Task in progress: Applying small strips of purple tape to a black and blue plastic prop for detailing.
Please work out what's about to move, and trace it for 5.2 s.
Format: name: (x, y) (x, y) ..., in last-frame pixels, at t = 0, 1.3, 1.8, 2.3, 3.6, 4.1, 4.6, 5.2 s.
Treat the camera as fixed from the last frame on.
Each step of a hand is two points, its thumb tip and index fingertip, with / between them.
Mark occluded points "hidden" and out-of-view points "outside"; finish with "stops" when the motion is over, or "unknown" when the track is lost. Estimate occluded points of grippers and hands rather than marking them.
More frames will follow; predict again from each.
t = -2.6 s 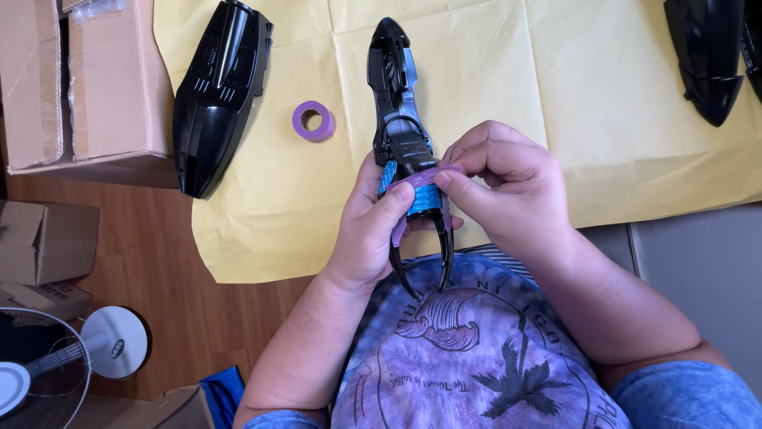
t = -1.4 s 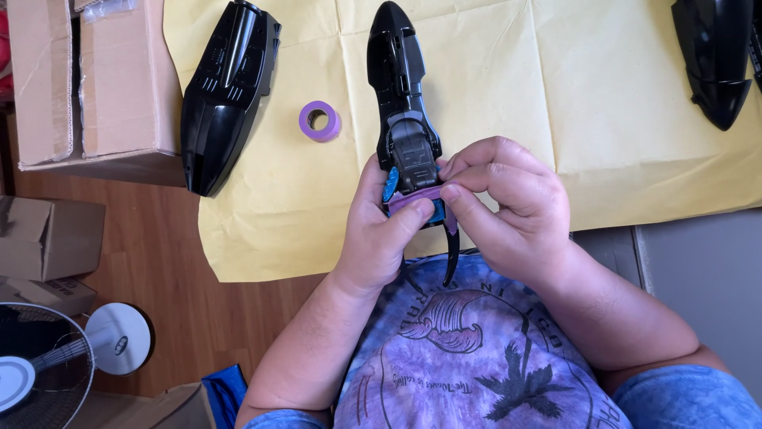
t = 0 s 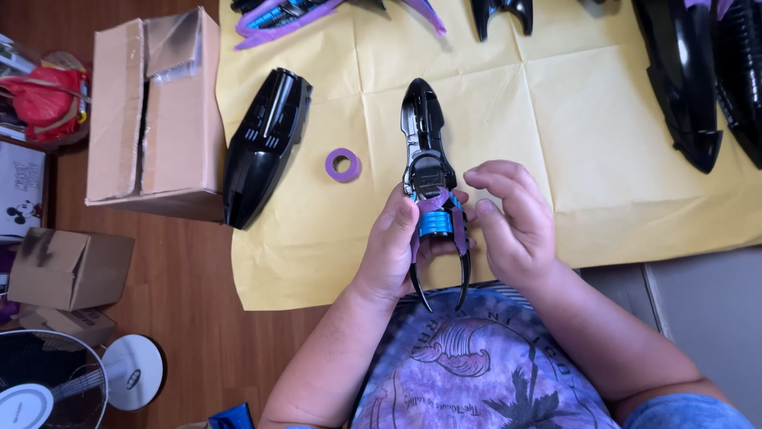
black and blue pronged plastic prop: (430, 188) (423, 130) (423, 130) (423, 130) (423, 130) (429, 130) (445, 138) (447, 139)
purple tape roll: (343, 164) (392, 182) (413, 189) (419, 202) (354, 159) (346, 159) stops
purple tape strip: (432, 201) (423, 131) (423, 131) (423, 131) (423, 131) (429, 134) (438, 141) hidden
purple tape strip: hidden hidden hidden (448, 205) hidden (466, 112) (463, 139) (454, 145)
left hand: (409, 195)/(438, 174) (395, 200)/(393, 191) (419, 207)/(423, 201) (432, 217)/(418, 207) (362, 173)/(350, 174) (436, 172)/(420, 136) (422, 173)/(424, 137) (419, 167)/(425, 139)
right hand: (486, 200)/(468, 176) (536, 292)/(550, 287) (426, 211)/(410, 191) (462, 208)/(462, 217) (490, 209)/(487, 215) (467, 113)/(465, 108) (460, 136)/(455, 122) (456, 142)/(462, 112)

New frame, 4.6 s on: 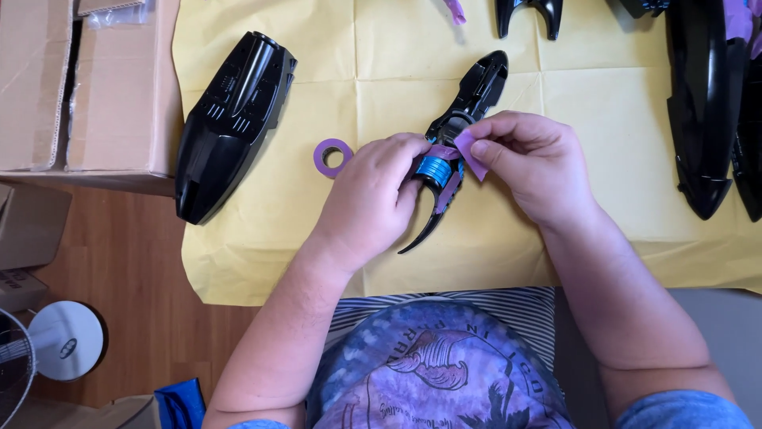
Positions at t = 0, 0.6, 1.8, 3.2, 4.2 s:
purple tape strip: (472, 154) (459, 158) (454, 155) stops
left hand: (418, 184)/(428, 146) (417, 177)/(429, 148) (406, 181)/(427, 140) (411, 170)/(446, 160) (417, 172)/(440, 159)
right hand: (468, 149)/(465, 133) (462, 155)/(474, 122) (458, 156)/(477, 129) (455, 154)/(475, 130) (461, 161)/(479, 119)

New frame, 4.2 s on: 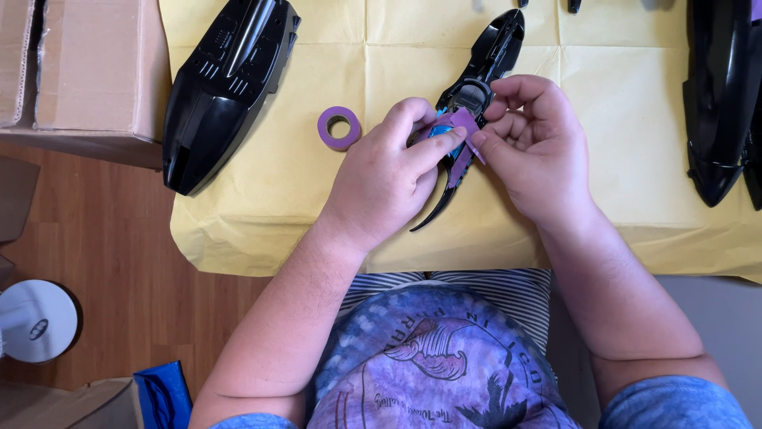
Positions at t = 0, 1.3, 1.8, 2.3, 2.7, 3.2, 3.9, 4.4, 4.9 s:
left hand: (431, 145)/(458, 131) (440, 148)/(459, 131) (443, 146)/(456, 133) (420, 144)/(456, 105) (422, 151)/(446, 112) (424, 147)/(458, 124) (430, 144)/(468, 126) (430, 144)/(468, 124) (427, 144)/(464, 122)
right hand: (475, 136)/(498, 91) (472, 136)/(496, 95) (466, 136)/(488, 99) (469, 133)/(491, 89) (477, 121)/(487, 97) (482, 141)/(483, 143) (490, 137)/(495, 121) (480, 140)/(496, 122) (480, 141)/(497, 122)

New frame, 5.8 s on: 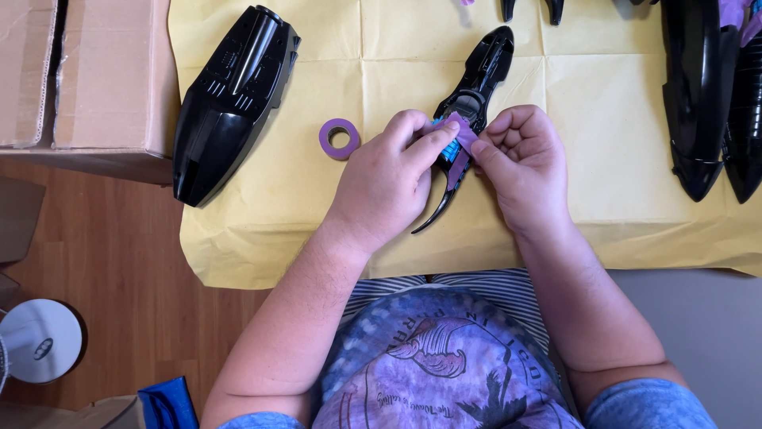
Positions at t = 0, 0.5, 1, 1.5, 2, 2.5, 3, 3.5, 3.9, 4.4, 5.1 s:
black and blue pronged plastic prop: (458, 124) (458, 122) (459, 122) (459, 123) (464, 122) (462, 125) (467, 127) (473, 128) (474, 133) stops
purple tape strip: (463, 132) (461, 126) (458, 125) (457, 123) (464, 131) (463, 125) (470, 135) (473, 146) (468, 143) (470, 154) (465, 142)
left hand: (422, 150)/(453, 130) (426, 149)/(463, 132) (435, 155)/(469, 139) (433, 155)/(469, 136) (423, 150)/(468, 111) (421, 152)/(452, 118) (428, 154)/(459, 119) (426, 158)/(473, 117) (411, 150)/(460, 110) (459, 188)/(481, 130) (453, 195)/(476, 146)
right hand: (475, 146)/(493, 132) (474, 145)/(490, 131) (469, 142)/(488, 129) (469, 144)/(488, 126) (468, 138)/(489, 122) (463, 128)/(486, 109) (480, 122)/(488, 112) (482, 147)/(491, 127) (489, 152)/(487, 148) (476, 173)/(479, 171) (477, 169)/(482, 171)

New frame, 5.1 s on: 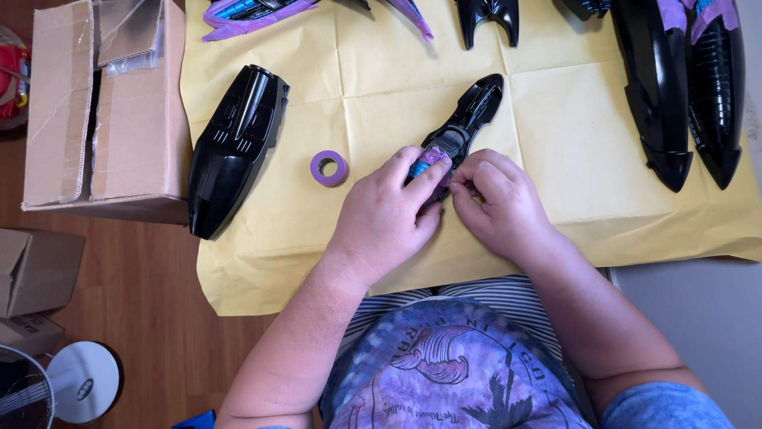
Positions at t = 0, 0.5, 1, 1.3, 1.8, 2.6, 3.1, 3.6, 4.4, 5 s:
purple tape roll: (329, 168) (329, 168) (329, 168) (329, 168) (329, 168) (329, 168) (329, 168) (397, 220) (410, 225) (418, 237)
purple tape strip: hidden hidden hidden hidden hidden hidden hidden hidden (451, 242) (441, 255)
left hand: (434, 207)/(446, 161) (434, 209)/(443, 160) (435, 207)/(443, 158) (435, 206)/(444, 157) (435, 206)/(443, 159) (438, 218)/(417, 157) (365, 193)/(361, 172) (423, 243)/(397, 225) (427, 242)/(409, 238) (430, 253)/(410, 255)
right hand: (454, 181)/(458, 183) (448, 170)/(455, 172) (452, 190)/(451, 183) (455, 187)/(453, 175) (451, 198)/(447, 185) (447, 195)/(439, 167) (500, 180)/(496, 150) (419, 227)/(417, 207) (478, 248)/(480, 241) (449, 254)/(446, 256)

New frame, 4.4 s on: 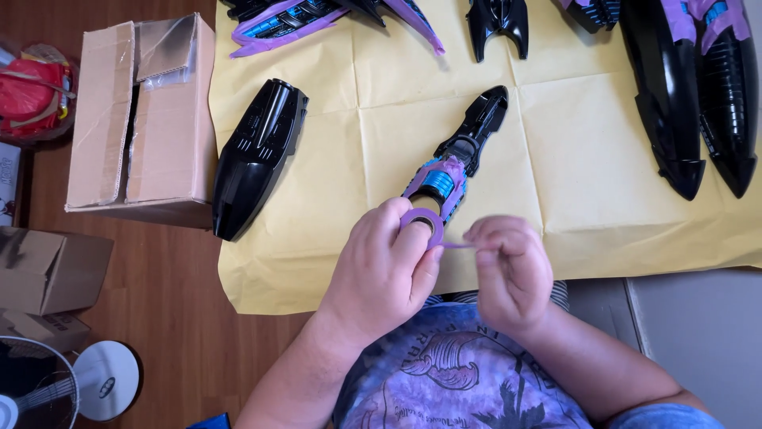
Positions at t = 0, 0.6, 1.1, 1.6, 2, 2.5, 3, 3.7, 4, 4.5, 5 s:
purple tape roll: (420, 229) (428, 242) (362, 171) stops
purple tape strip: (460, 245) (450, 257) (479, 158) (474, 163) (462, 170) (462, 172) (457, 172) (453, 172) (451, 171) stops
left hand: (435, 244)/(419, 240) (439, 255)/(420, 257) (380, 187)/(360, 167) (451, 219)/(424, 167) (448, 219)/(424, 167) (454, 215)/(429, 165) stops
right hand: (486, 251)/(488, 245) (457, 256)/(455, 258) (483, 165)/(478, 158) (478, 160)/(479, 151) (464, 161)/(464, 154) (463, 163)/(463, 156) (462, 164)/(458, 158) (460, 161)/(452, 157) stops

